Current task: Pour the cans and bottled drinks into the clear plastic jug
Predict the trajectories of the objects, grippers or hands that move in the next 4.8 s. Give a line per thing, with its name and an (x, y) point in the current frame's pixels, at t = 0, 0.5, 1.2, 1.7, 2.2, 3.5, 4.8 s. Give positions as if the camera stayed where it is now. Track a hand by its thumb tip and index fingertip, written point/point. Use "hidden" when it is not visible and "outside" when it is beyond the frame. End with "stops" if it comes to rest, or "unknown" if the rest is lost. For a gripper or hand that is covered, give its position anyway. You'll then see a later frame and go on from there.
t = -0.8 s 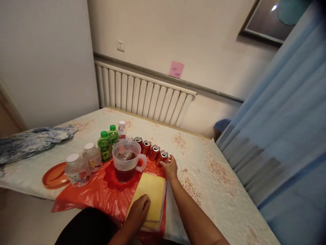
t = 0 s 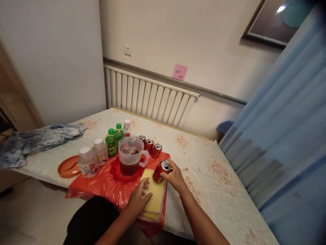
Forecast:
red soda can: (161, 171) (153, 203) (149, 216) (147, 212) (146, 214) (147, 214) (131, 210)
left hand: (150, 194)/(149, 180) (152, 220)/(153, 189) (145, 237)/(150, 201) (145, 233)/(147, 198) (145, 236)/(147, 199) (144, 239)/(149, 203) (128, 227)/(133, 195)
right hand: (162, 174)/(164, 159) (154, 215)/(154, 182) (149, 229)/(150, 192) (151, 228)/(150, 192) (152, 229)/(149, 194) (152, 229)/(150, 194) (147, 156)/(147, 155)

